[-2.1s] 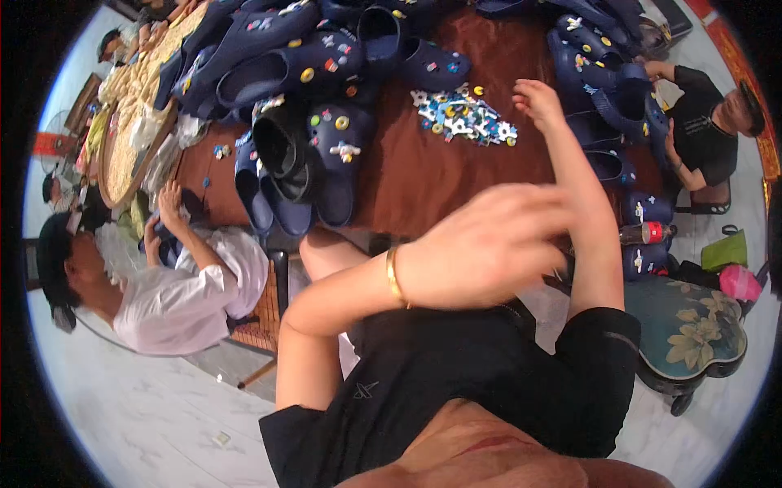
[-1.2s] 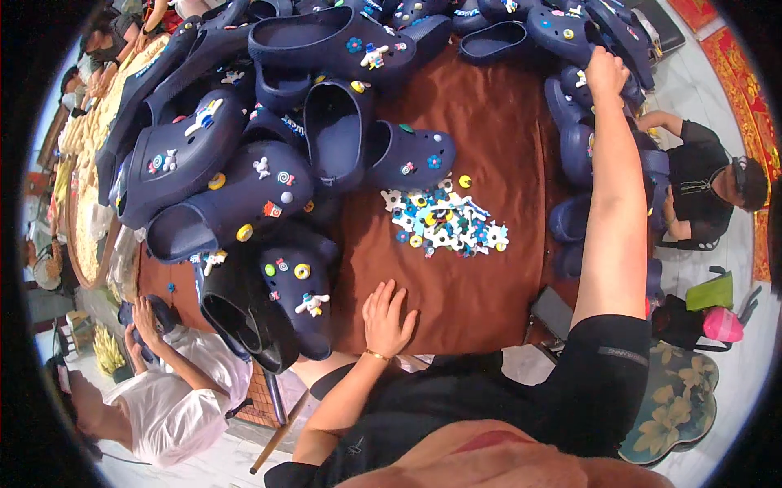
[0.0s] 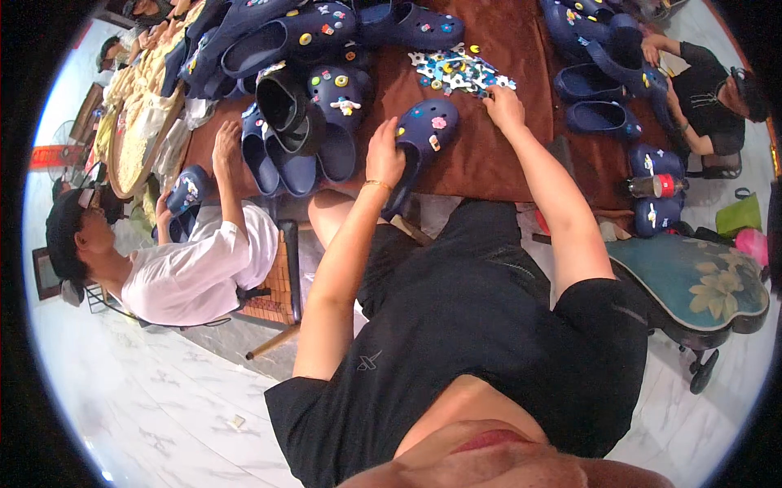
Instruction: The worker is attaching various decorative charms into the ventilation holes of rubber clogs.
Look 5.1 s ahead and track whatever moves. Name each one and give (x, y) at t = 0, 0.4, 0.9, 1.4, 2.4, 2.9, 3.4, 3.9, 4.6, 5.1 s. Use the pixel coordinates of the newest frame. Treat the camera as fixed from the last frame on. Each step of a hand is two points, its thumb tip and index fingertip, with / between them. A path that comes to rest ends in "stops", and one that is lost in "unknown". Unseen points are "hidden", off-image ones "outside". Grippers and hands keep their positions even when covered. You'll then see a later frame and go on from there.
navy clog with pink flower charm: (419, 140) (417, 137) (419, 138) (420, 141) (424, 139) (421, 140) (438, 127) (608, 108) (632, 103) (632, 103)
small shoe charm: hidden (485, 94) (438, 107) (438, 111) (442, 111) (436, 113) (441, 91) hidden hidden hidden
left hand: (395, 146)/(396, 121) (416, 162)/(419, 156) (426, 164)/(423, 155) (430, 165)/(425, 161) (431, 159)/(427, 157) (427, 160)/(421, 160) (441, 150)/(436, 145) (470, 159)/(476, 136) (411, 138)/(410, 124) (414, 153)/(412, 140)
right hand: (487, 101)/(492, 92) (489, 101)/(493, 98) (440, 110)/(440, 104) (441, 113)/(443, 105) (444, 110)/(449, 102) (439, 114)/(446, 104) (434, 205)/(441, 180) (580, 121)/(580, 125) (534, 90)/(530, 93) outside/(495, 6)

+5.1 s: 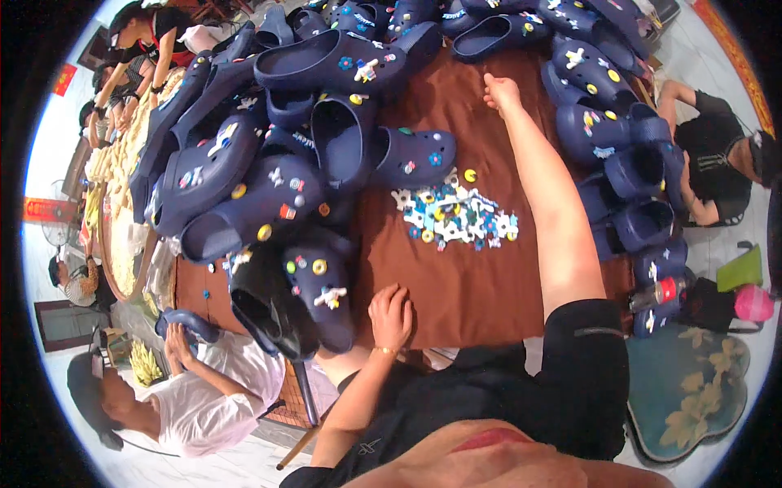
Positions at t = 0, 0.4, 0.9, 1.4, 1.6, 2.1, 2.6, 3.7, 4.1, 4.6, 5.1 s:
navy clog with white and yellow charms: (499, 35) (500, 38) (491, 127) (398, 320) (401, 307) (405, 304) (400, 306) (396, 308) (398, 305) (395, 309) (393, 320)
small white and blue charm: hidden hidden hidden hidden hidden (467, 225) (417, 249) (422, 249) hidden hidden hidden
left hand: (407, 305)/(404, 292) (409, 316)/(405, 301) (404, 299)/(402, 286) (416, 320)/(413, 305) (417, 301)/(417, 296) (418, 306)/(417, 302) (418, 309)/(416, 308) (421, 309)/(418, 306) (422, 309)/(421, 305) stops
right hand: (485, 76)/(486, 86) (483, 55)/(486, 70) (499, 163)/(503, 172) (435, 325)/(449, 321) (484, 243)/(487, 230) (468, 231)/(473, 225) (424, 256)/(423, 249) (425, 257)/(432, 237) (422, 257)/(430, 250) (418, 252)/(425, 240) (392, 286)/(393, 273)

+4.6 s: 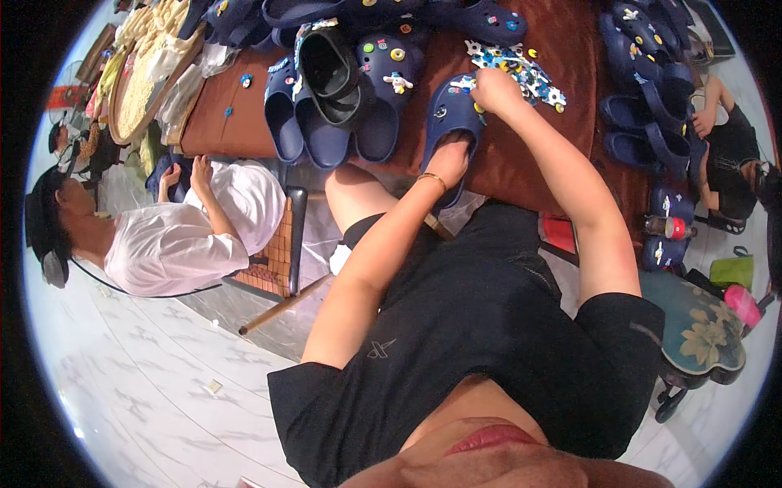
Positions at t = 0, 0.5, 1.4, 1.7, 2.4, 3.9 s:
navy clog with white and yellow charms: (452, 122) (447, 133) (451, 133) (451, 133) (447, 134) (685, 135)
left hand: (465, 152)/(464, 152) (467, 152)/(466, 149) (467, 153)/(470, 147) (469, 150)/(469, 149) (467, 151)/(469, 144) (477, 160)/(485, 140)
right hand: (475, 95)/(483, 90) (448, 111)/(451, 101) (445, 94)/(442, 88) (453, 99)/(447, 94) (465, 106)/(448, 105) (665, 133)/(656, 139)

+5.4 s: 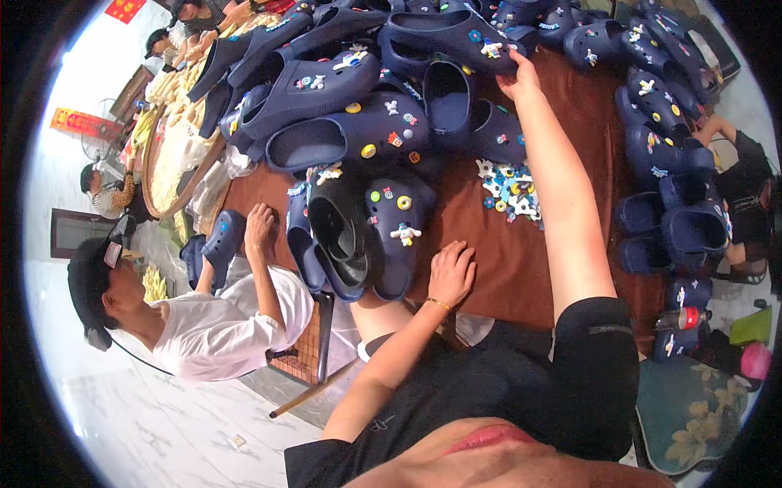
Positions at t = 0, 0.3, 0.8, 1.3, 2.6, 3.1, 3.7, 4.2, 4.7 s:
navy clog with blue flower and lettering charms: (452, 40) (516, 106) (499, 270) (481, 273) (480, 276) (480, 276) (480, 275) stops
round yellow charm: hidden hidden hidden (576, 205) (515, 256) (516, 254) (517, 256) (516, 252) (516, 249)
left hand: (473, 266)/(471, 252) (465, 262)/(465, 248) (452, 306)/(459, 298) (469, 280)/(466, 279) (474, 286)/(470, 286) stops
right hand: (511, 52)/(510, 56) (592, 106)/(579, 101) (541, 228)/(534, 222) (576, 208)/(581, 205) (517, 259)/(523, 252) (518, 255)/(522, 248) (517, 258)/(526, 254) (514, 254)/(523, 253) (506, 299)/(505, 299)

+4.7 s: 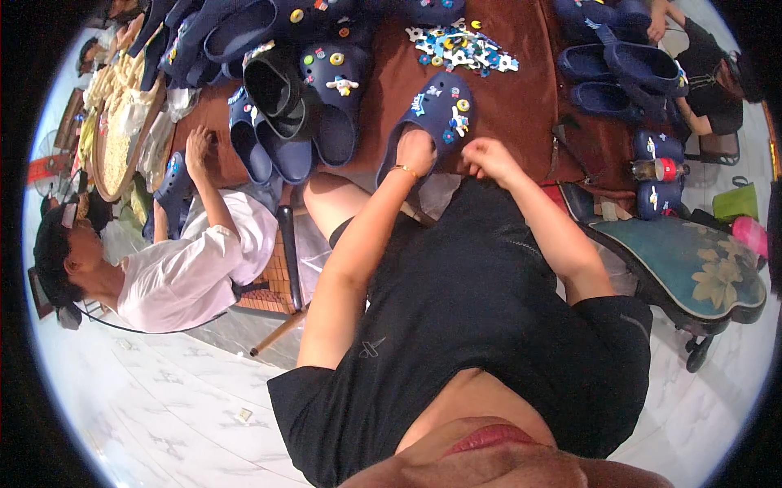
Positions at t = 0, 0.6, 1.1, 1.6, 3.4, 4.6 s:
navy clog with blue flower and lettering charms: (431, 120) (461, 97) (451, 106) (447, 108) outside outside
navy clog with white character and red charms: hidden hidden outside outside outside (417, 124)
round yellow charm: (463, 105) (478, 58) (469, 65) (465, 65) hidden hidden
left hand: (431, 147)/(428, 148) (504, 206)/(515, 184) (470, 414)/(511, 384) (298, 419)/(330, 388) (441, 136)/(434, 118) (391, 139)/(384, 113)
right hand: (465, 154)/(465, 157) (468, 151)/(466, 136) (460, 157)/(462, 142) (457, 158)/(457, 148) outside (449, 140)/(449, 131)

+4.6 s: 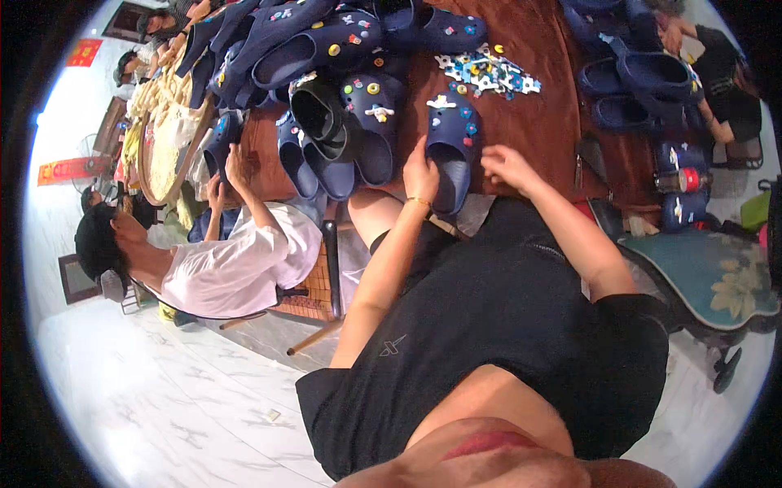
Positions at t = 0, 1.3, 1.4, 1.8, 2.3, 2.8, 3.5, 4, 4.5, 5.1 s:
white character charm: (441, 104) (445, 104) (446, 105) (447, 103) (441, 103) (444, 105) (494, 62) (476, 106) (473, 116) (481, 113)
left hand: (430, 161)/(424, 138) (464, 166)/(459, 169) (465, 167)/(460, 170) (467, 167)/(464, 169) (468, 168)/(466, 169) (468, 169)/(466, 171) (461, 169)/(455, 169) (465, 169)/(461, 170) (471, 171)/(468, 174) (475, 168)/(474, 170)
right hand: (484, 163)/(484, 155) (465, 119)/(474, 111) (466, 118)/(475, 112) (468, 104)/(468, 103) (441, 110)/(452, 99) (441, 109)/(452, 102) (488, 73)/(492, 71) (479, 108)/(480, 107) (477, 116)/(479, 101) (483, 115)/(484, 103)

